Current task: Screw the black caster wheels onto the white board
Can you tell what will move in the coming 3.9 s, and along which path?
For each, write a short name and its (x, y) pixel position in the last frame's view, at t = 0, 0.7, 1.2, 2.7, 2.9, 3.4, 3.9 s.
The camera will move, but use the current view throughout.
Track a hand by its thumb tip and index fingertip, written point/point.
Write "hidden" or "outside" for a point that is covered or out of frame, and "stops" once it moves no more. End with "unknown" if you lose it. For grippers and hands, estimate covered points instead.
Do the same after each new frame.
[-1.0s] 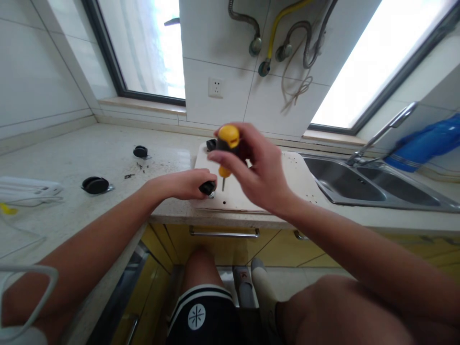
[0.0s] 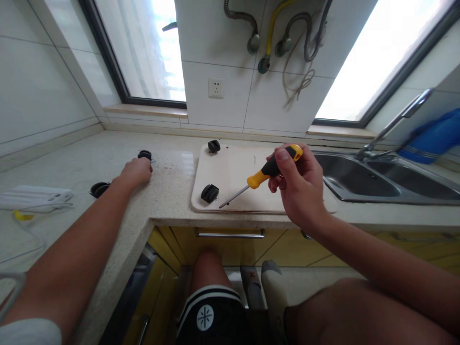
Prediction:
yellow and black screwdriver: (260, 177) (276, 166) (280, 159) (282, 157) (273, 166) (227, 179) (218, 182)
small dark screw: hidden hidden (217, 173) (216, 170) (217, 186) hidden hidden
left hand: (155, 177)/(149, 174) (203, 164)/(200, 161) (221, 173)/(218, 169) (212, 202)/(216, 185) (206, 195)/(216, 185) (209, 193)/(214, 189) (207, 191)/(212, 188)
right hand: (277, 148)/(278, 154) (305, 141)/(305, 149) (311, 143)/(315, 144) (315, 135)/(323, 147) (289, 151)/(303, 150) (216, 189)/(226, 165) (205, 190)/(217, 171)

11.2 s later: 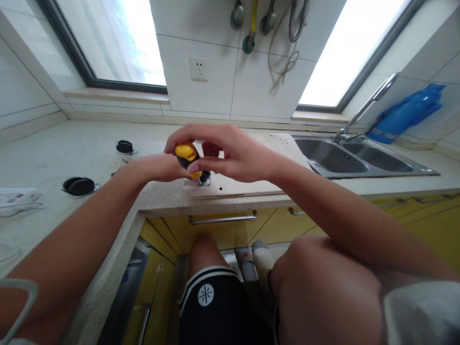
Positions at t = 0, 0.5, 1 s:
right hand: (189, 166)/(166, 157) (174, 168)/(189, 145) (181, 186)/(171, 168)

